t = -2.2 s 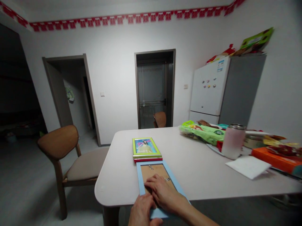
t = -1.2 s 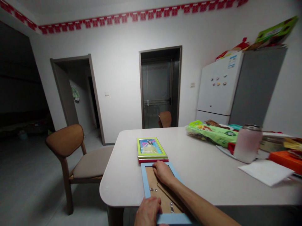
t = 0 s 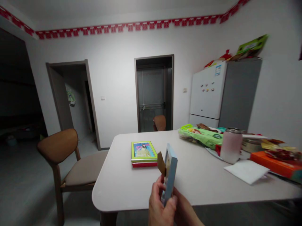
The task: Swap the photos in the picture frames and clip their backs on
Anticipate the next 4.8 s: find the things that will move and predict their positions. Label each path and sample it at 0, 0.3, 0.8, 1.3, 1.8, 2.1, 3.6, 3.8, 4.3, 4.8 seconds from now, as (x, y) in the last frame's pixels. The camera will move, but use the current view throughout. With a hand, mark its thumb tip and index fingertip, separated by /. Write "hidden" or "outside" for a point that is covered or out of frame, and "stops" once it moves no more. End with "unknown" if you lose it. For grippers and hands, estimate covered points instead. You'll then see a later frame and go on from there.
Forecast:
light blue picture frame: (169, 174) (176, 166) (197, 171) (202, 172) (198, 175) stops
lime green picture frame: (143, 151) (143, 151) (143, 151) (143, 151) (144, 150) (144, 155) (157, 196) stops
left hand: (172, 194)/(169, 186) (175, 177)/(165, 166) (196, 193)/(191, 185) (195, 200)/(188, 182) (150, 169)/(147, 164) (143, 165)/(143, 165) (143, 200)/(138, 183) stops
right hand: (168, 182)/(161, 179) (192, 172)/(195, 166) (212, 169)/(207, 163) unknown

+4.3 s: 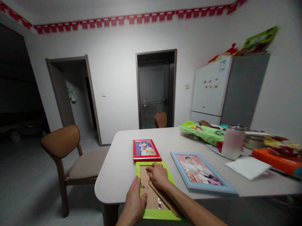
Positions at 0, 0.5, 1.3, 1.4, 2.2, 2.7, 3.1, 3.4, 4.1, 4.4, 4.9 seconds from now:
brown backing board with stand: (156, 188) (157, 187) (155, 187) (156, 187) (155, 187) (143, 179) (118, 183) (121, 185) (118, 186) stops
photo of woman in yellow dress: hidden hidden hidden hidden hidden hidden hidden hidden hidden (134, 174) (135, 185)
cream printed paper insert: hidden hidden hidden hidden hidden hidden (158, 187) (159, 186) (155, 174) (141, 176) (118, 179)
right hand: (150, 172)/(147, 171) (145, 183)/(145, 183) (165, 209)/(156, 203) (164, 211)/(158, 204) (162, 194)/(156, 184) (150, 185)/(146, 177) (173, 184)/(171, 174) (173, 180)/(171, 168) (163, 167)/(167, 157) (171, 177)/(169, 164) (161, 187)/(158, 181)

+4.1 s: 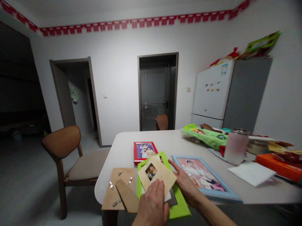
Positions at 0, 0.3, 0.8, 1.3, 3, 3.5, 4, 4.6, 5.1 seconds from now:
lime green picture frame: (161, 186) (159, 189) (162, 197) stops
photo of woman in yellow dress: hidden (136, 176) (136, 188) (145, 180) (148, 173) (160, 168) (166, 172) (168, 171) (168, 175)
cream printed paper insert: (157, 177) (142, 179) (119, 181) (127, 174) (132, 163) hidden hidden (162, 149) hidden
left hand: (166, 205)/(164, 182) (131, 179)/(132, 174) (124, 187)/(125, 184) (135, 184)/(132, 176) (132, 167)/(134, 166) (153, 172)/(153, 167) (164, 179)/(161, 172) (162, 174)/(160, 167) (162, 175)/(162, 171)
right hand: (165, 170)/(168, 160) (172, 180)/(171, 167) (162, 191)/(158, 184) (156, 175)/(150, 171) (158, 167)/(153, 165) (169, 166)/(163, 163) (177, 172)/(171, 168) (178, 172)/(172, 168) (178, 172)/(171, 176)

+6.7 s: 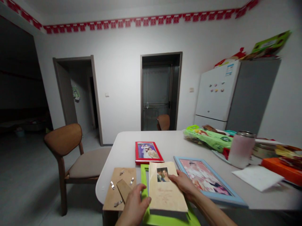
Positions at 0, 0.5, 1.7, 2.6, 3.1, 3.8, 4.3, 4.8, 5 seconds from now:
brown backing board with stand: (122, 188) (122, 188) (123, 187) (152, 185) (163, 189) stops
cream printed paper insert: (165, 186) (165, 189) (166, 188) (168, 176) hidden hidden hidden hidden hidden
left hand: (148, 197)/(148, 187) (151, 207)/(149, 189) (119, 217)/(120, 190) (148, 211)/(144, 186) (160, 214)/(156, 195) outside/(160, 202) outside/(161, 203) stops
right hand: (167, 175)/(165, 172) (166, 179)/(161, 175) (146, 191)/(145, 183) (169, 204)/(158, 191) (178, 205)/(168, 195) (170, 182)/(170, 188) (176, 185)/(175, 190) (171, 217)/(167, 216) (170, 215)/(165, 211)

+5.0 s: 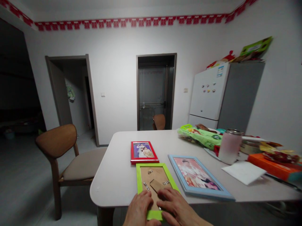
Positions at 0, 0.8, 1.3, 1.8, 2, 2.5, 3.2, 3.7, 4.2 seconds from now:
lime green picture frame: (158, 189) (156, 189) (156, 190) (157, 189) (158, 190) (155, 173) (159, 183) (157, 190) (187, 169)
photo of woman in yellow dress: hidden hidden hidden hidden hidden (157, 172) (159, 182) (156, 189) (187, 168)
left hand: outside/(154, 203) outside/(154, 207) outside/(154, 208) (155, 225)/(152, 202) (162, 219)/(163, 207) (158, 191)/(155, 183) (149, 210)/(140, 185) (144, 208)/(137, 192) (182, 185)/(175, 172)
right hand: (163, 212)/(157, 208) (149, 181)/(147, 182) (150, 168)/(150, 170) (151, 164)/(151, 167) (158, 165)/(157, 169) (162, 180)/(157, 176) (173, 178)/(169, 170) (171, 188)/(169, 176) (209, 175)/(202, 164)

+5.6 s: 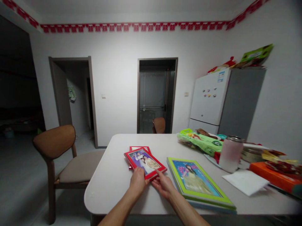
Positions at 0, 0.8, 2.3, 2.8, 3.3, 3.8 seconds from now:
red frame with purple photo: (145, 163) (151, 197) (150, 203) stops
left hand: (147, 179)/(146, 174) (138, 192)/(134, 176) (131, 210)/(128, 188) (131, 210)/(129, 189) (131, 210)/(129, 189) (134, 205)/(130, 190)
right hand: (155, 169)/(154, 170) (155, 224)/(145, 210) (144, 180)/(143, 180) (135, 192)/(134, 193) (158, 225)/(148, 223) (157, 209)/(149, 194)

